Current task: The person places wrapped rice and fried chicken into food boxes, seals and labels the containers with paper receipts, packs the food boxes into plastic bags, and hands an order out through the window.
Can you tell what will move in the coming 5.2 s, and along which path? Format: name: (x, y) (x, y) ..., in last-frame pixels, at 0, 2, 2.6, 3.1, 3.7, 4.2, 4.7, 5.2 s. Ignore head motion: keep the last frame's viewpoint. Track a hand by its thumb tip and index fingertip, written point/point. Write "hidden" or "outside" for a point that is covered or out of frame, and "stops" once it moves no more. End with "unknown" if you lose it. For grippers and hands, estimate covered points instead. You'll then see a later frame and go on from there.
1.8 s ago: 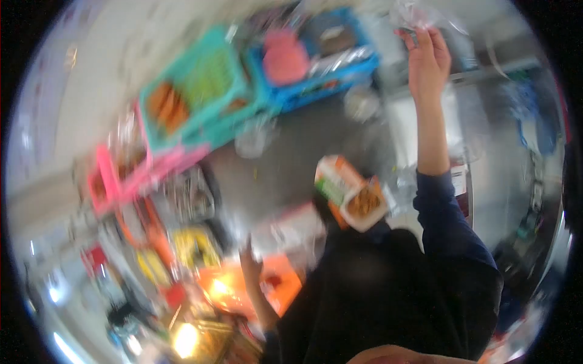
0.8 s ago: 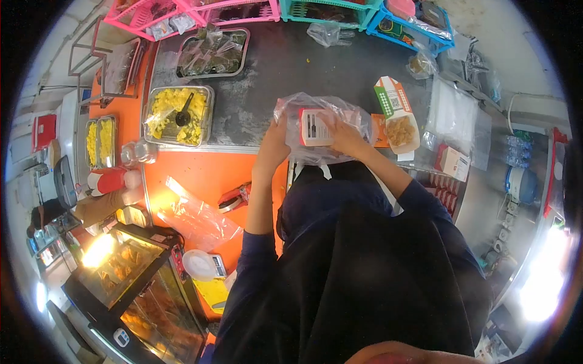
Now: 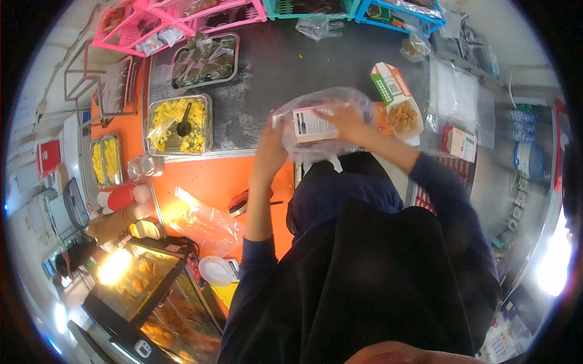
long red and white food box: (319, 124) (539, 257) (552, 242) (551, 241) hidden hidden hidden hidden
clear plastic carrier bag: (322, 116) (545, 260) (557, 248) (555, 244) hidden hidden hidden hidden
white and orange fried chicken box: (397, 103) (397, 103) (397, 103) (397, 103) (397, 103) (394, 103) (397, 119) (408, 126)
left hand: (277, 144)/(282, 114) (542, 260)/(556, 250) unknown

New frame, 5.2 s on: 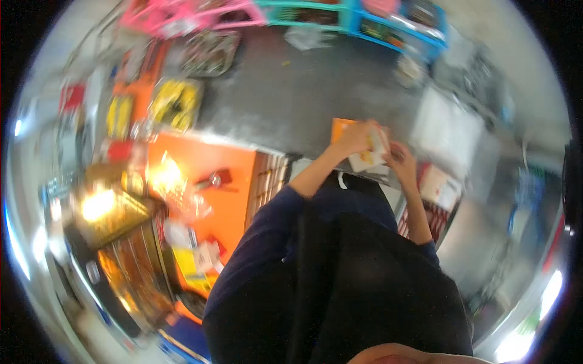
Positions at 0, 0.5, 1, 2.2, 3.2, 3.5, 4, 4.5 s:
white and orange fried chicken box: (370, 150) (368, 148) (301, 215) (209, 253) (203, 214) (311, 185) (364, 140) (364, 140)
small red and beige labelled food box: (440, 187) (440, 187) (440, 187) (440, 187) (440, 187) (440, 187) (437, 186) (429, 183)
left hand: (372, 149)/(376, 127) (364, 137)/(360, 126) (297, 220)/(292, 206) (199, 251)/(197, 243) (215, 217)/(204, 214) (304, 171)/(297, 168) (347, 113)/(339, 104) (271, 163)/(269, 158)
right hand: (384, 153)/(390, 140) (382, 141)/(382, 132) (311, 208)/(300, 184) (203, 190)/(198, 180) (205, 210)/(201, 200) (324, 173)/(315, 170) (452, 187)/(450, 184) (436, 196)/(442, 167)

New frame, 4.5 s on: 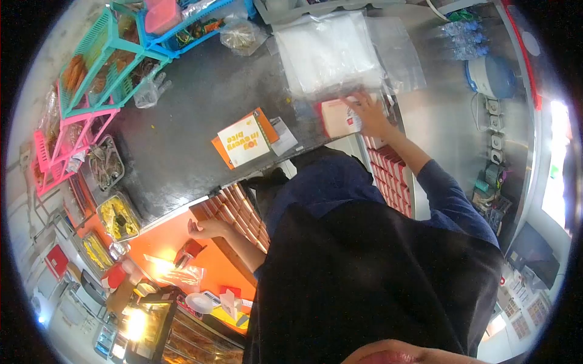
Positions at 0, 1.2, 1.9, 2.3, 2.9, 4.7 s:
clear plastic carrier bag: (175, 272) (175, 272) (181, 253) (166, 300) (233, 286) (352, 178)
left hand: (195, 218)/(192, 215) (190, 277)/(186, 282) (166, 264)/(165, 264) (164, 307)/(160, 303) (234, 282)/(228, 276) (319, 180)/(324, 166)
right hand: (362, 124)/(342, 96) (345, 113)/(319, 85) (232, 234)/(216, 229) (181, 291)/(171, 292) (240, 293)/(242, 282) (395, 201)/(393, 187)

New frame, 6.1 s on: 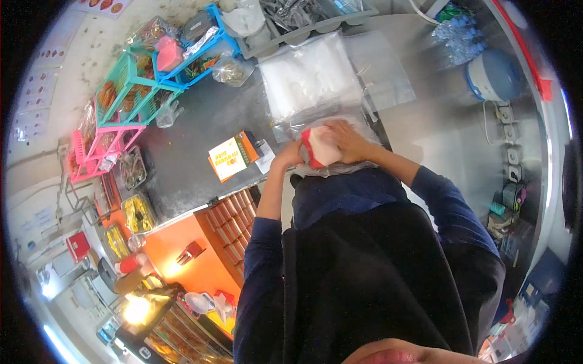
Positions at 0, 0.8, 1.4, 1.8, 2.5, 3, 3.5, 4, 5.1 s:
small red and beige labelled food box: (324, 146) (330, 140) (334, 133) (334, 133) (334, 133) (334, 133) (334, 133) (334, 133) (329, 135)
clear plastic carrier bag: (332, 151) (325, 133) (321, 87) (321, 87) (321, 87) (321, 87) (321, 87) (321, 87) (329, 135)
clear disposable plastic glove: hidden hidden (237, 16) (240, 15) (247, 21) (244, 20) (252, 29) (291, 148) hidden
left hand: (305, 156)/(310, 136) (294, 168)/(287, 134) (235, 37)/(240, 45) (240, 20)/(238, 29) (246, 24)/(250, 35) (238, 26)/(244, 39) (253, 44)/(257, 47) (289, 166)/(283, 149) (294, 157)/(296, 139)
right hand: (335, 158)/(319, 127) (348, 124)/(327, 121) (243, 26)/(243, 18) (258, 11)/(259, 7) (254, 23)/(256, 21) (253, 17)/(254, 15) (271, 33)/(257, 22) (306, 154)/(300, 151) (378, 122)/(371, 115)

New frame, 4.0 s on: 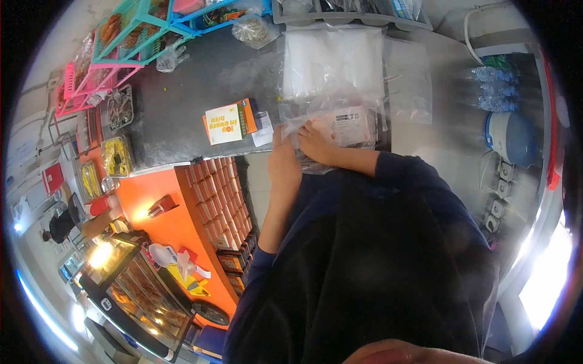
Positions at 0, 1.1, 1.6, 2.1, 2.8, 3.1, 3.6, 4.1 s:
small red and beige labelled food box: (343, 127) (338, 135) (338, 135) (342, 131) (346, 69) (337, 56) stops
clear plastic carrier bag: (335, 133) (343, 142) (339, 140) (324, 140) (346, 48) (342, 73) (336, 89) (344, 78)
left hand: (289, 156)/(288, 135) (302, 159)/(311, 141) (316, 138)/(308, 119) (333, 137)/(336, 122) (352, 66)/(338, 45) (326, 65)/(324, 58) (338, 77)/(332, 70) (340, 70)/(342, 66)
right hand: (307, 142)/(302, 137) (396, 148)/(391, 137) (353, 148)/(355, 119) (316, 151)/(316, 132) (360, 54)/(359, 44) (320, 102)/(308, 103) outside/(294, 1) outside

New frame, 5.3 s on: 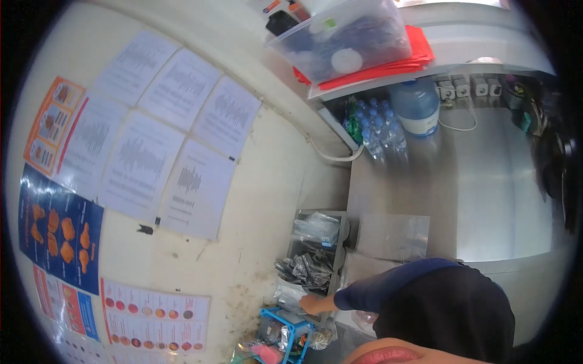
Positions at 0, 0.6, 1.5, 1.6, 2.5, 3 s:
clear plastic carrier bag: (363, 320) (383, 309) (375, 310) (376, 310) (366, 305) (366, 304)
clear disposable plastic glove: (293, 297) (338, 309) (348, 312) (350, 310) (355, 310) (358, 298)
right hand: (307, 307)/(307, 306) (366, 302)/(365, 300) (364, 304)/(362, 300) (363, 300)/(359, 299) (362, 296)/(360, 287) (358, 296)/(349, 289)

